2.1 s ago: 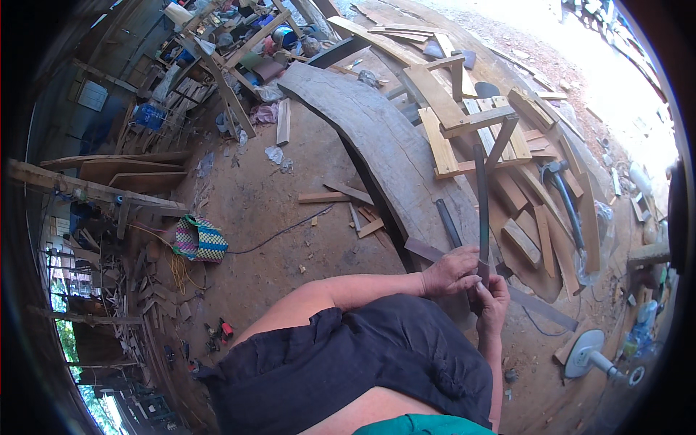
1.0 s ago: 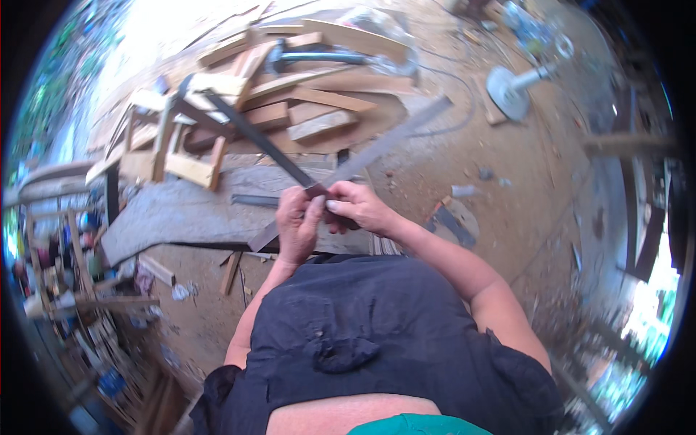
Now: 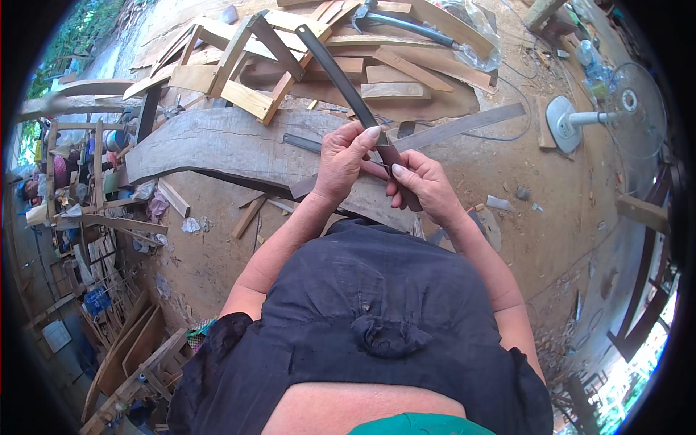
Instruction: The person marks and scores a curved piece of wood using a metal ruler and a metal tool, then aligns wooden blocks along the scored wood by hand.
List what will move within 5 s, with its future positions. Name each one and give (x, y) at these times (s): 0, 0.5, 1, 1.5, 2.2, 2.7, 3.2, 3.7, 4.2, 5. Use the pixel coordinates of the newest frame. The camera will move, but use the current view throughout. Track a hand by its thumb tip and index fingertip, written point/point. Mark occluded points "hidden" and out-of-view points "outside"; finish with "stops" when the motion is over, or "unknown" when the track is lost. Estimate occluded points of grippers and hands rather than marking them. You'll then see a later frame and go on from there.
metal file with short reddish-brown handle: (360, 111) (344, 93) (198, 117) (162, 181) (177, 186) (193, 182) (206, 166) (202, 153) (193, 147) (194, 144)
long saw-like blade with reddish-brown grip: (322, 149) (322, 149) (322, 149) (322, 149) (345, 154) (352, 152) (363, 149) (367, 147) stops
left hand: (376, 131)/(386, 134) (381, 140)/(389, 135) (250, 128)/(254, 119) (165, 174)/(167, 171) (180, 179)/(182, 176) (199, 176)/(201, 174) (216, 160)/(218, 158) (214, 145)/(212, 152) (201, 140)/(199, 147) (201, 140)/(195, 149)
right hand: (395, 168)/(388, 170) (387, 150)/(378, 154) (371, 176)/(366, 172) (377, 196)/(374, 193) (388, 189)/(388, 167) (380, 179)/(388, 169) (386, 176)/(394, 172) stops

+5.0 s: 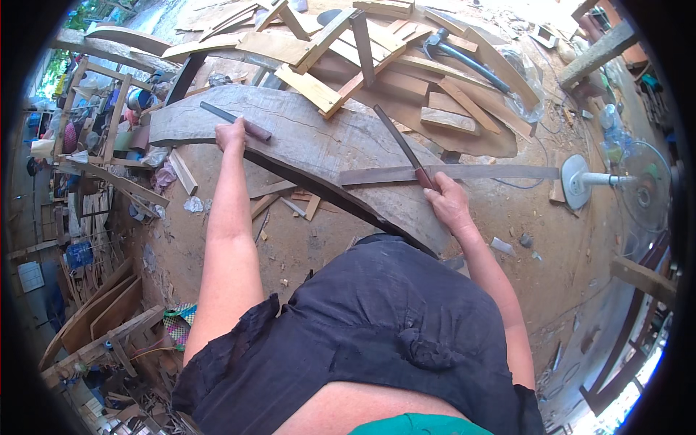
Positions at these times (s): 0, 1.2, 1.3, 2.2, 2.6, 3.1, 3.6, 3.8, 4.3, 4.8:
long saw-like blade with reddish-brown grip: (415, 162) (482, 179) (482, 176) (427, 169) (427, 178) (424, 182) (469, 185) (471, 191) (462, 191) (457, 191)
long thin ruler-like strip: (455, 171) (463, 171) (463, 169) (467, 170) (469, 171) (472, 170) (465, 170) (465, 170) (468, 170) (473, 169)
left hand: (240, 119)/(231, 126) (422, 186)/(423, 170) (423, 186)/(425, 170) (428, 175)/(420, 177) (424, 173)/(427, 175) (421, 170)/(429, 170) (433, 186)/(434, 166) (432, 187)/(437, 168) (437, 184)/(441, 165) unknown
right hand: (427, 192)/(436, 189) (474, 209)/(474, 204) (476, 208)/(475, 202) (432, 198)/(437, 184) (431, 193)/(426, 193) (424, 199)/(419, 199) (465, 199)/(457, 200) (466, 206)/(464, 207) (460, 205)/(466, 203) (457, 207)/(461, 204)

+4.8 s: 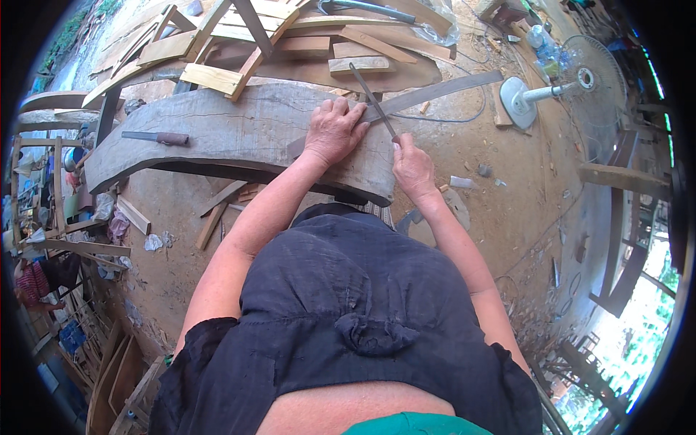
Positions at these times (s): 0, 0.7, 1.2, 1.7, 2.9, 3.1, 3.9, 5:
metal file with short reddish-brown handle: (154, 137) (154, 137) (154, 137) (154, 137) (154, 137) (151, 136) (110, 162) (118, 151)
long saw-like blade with reddish-brown grip: (389, 128) (388, 132) (397, 148) (404, 159) (387, 129) (387, 128) (395, 130) (415, 139)
long thin ruler-like strip: (400, 102) (407, 98) (398, 100) (402, 101) (385, 107) (385, 107) (385, 107) (410, 131)
right hand: (395, 146)/(399, 142) (391, 159)/(394, 151) (404, 175)/(405, 169) (412, 184)/(413, 183) (399, 151)/(401, 149) (400, 150)/(402, 150) (401, 154)/(404, 155) (418, 161)/(419, 164)

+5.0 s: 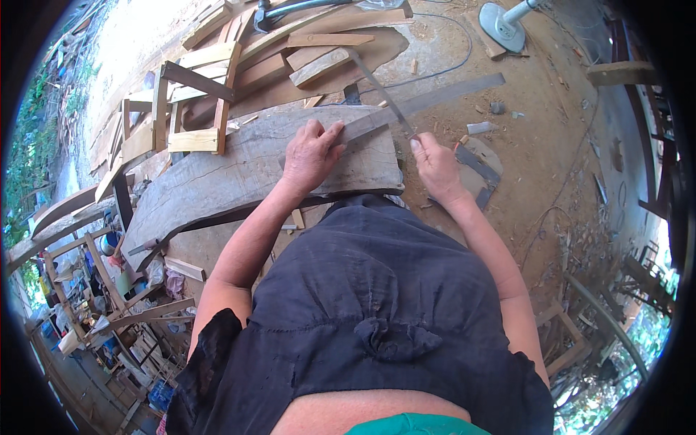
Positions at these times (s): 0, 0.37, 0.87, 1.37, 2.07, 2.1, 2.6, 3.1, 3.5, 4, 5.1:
long saw-like blade with reddish-brown grip: (402, 121) (393, 132) (390, 133) (403, 158) (402, 163) (405, 168) (405, 159) (394, 135) (396, 138) (386, 120) (400, 158)
long thin ruler-like strip: (397, 112) (397, 111) (395, 110) (398, 108) (397, 106) (396, 103) (395, 103) (397, 100) (396, 98) stops
left hand: (342, 152)/(340, 128) (351, 143)/(346, 124) (358, 140)/(355, 118) (366, 133)/(364, 116) (363, 133)/(360, 116) (363, 132)/(359, 116) (365, 130)/(362, 113) (367, 129)/(363, 111) (365, 127)/(360, 110) stops
right hand: (413, 142)/(417, 143) (401, 150)/(408, 151) (398, 155)/(403, 154) (409, 170)/(410, 169) (407, 172)/(407, 168) (411, 179)/(412, 175) (413, 172)/(414, 171) (406, 157)/(407, 155) (407, 162)/(407, 158) (399, 150)/(398, 146) (413, 176)/(413, 171)

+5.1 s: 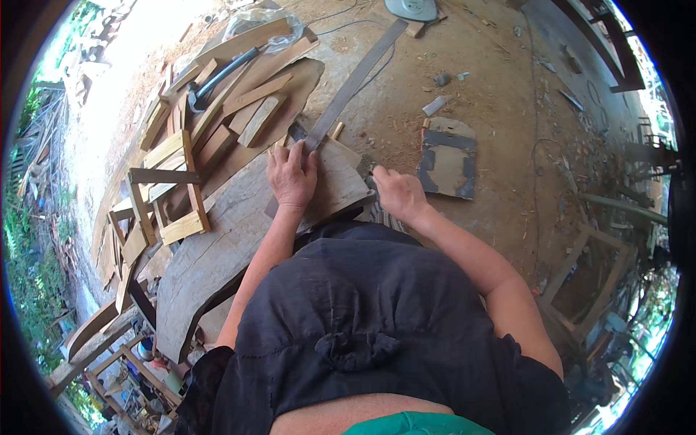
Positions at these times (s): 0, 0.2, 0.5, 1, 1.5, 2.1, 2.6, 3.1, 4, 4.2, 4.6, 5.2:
long saw-like blade with reddish-brown grip: (361, 167) (338, 144) (361, 167) (348, 156) (327, 141) (332, 144) (339, 148) (361, 170) (369, 169) (347, 147) (346, 146) (414, 156)
long thin ruler-like strip: (332, 113) (336, 110) (334, 109) (332, 109) (337, 103) (345, 106) (346, 106) (344, 110) (337, 118) (335, 115) stops
right hand: (380, 178)/(378, 173) (361, 164)/(359, 157) (378, 184)/(377, 176) (366, 176)/(365, 167) (346, 164)/(345, 155) (351, 168)/(350, 161) (359, 173)/(357, 165) (380, 186)/(379, 179) (381, 181)/(381, 177) (363, 162)/(365, 161) (365, 161)/(367, 160) (422, 181)/(423, 181)

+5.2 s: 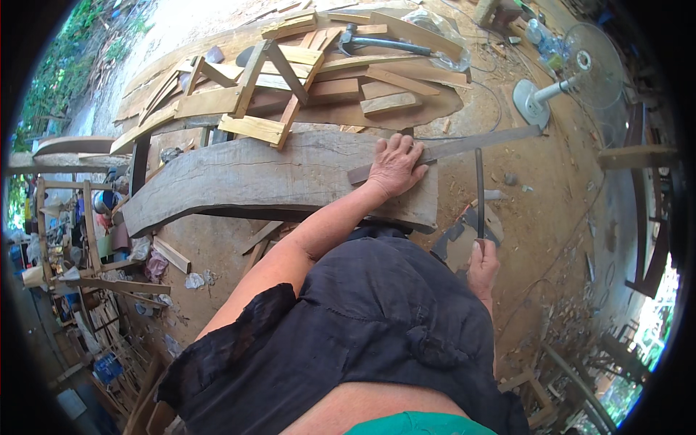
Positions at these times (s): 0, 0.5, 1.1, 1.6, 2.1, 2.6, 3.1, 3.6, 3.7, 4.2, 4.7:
long saw-like blade with reddish-brown grip: (481, 223) (483, 161) (452, 116) (451, 115) (451, 117) (469, 98) (424, 156) (416, 163) stops
long thin ruler-like strip: (448, 149) (429, 154) (428, 152) (429, 152) (434, 151) (428, 137) stops
left hand: (422, 167)/(420, 148) (405, 165)/(406, 149) (397, 162)/(389, 150) (361, 152)/(353, 128) (369, 172)/(369, 151) (366, 171)/(366, 162) (373, 166)/(371, 162) stops
right hand: (473, 244)/(473, 245) (476, 187)/(479, 187) (459, 134)/(461, 132) (456, 141)/(460, 136) (458, 137)/(464, 137) (466, 120)/(467, 126) (433, 175)/(432, 172) (422, 181)/(424, 178) stops

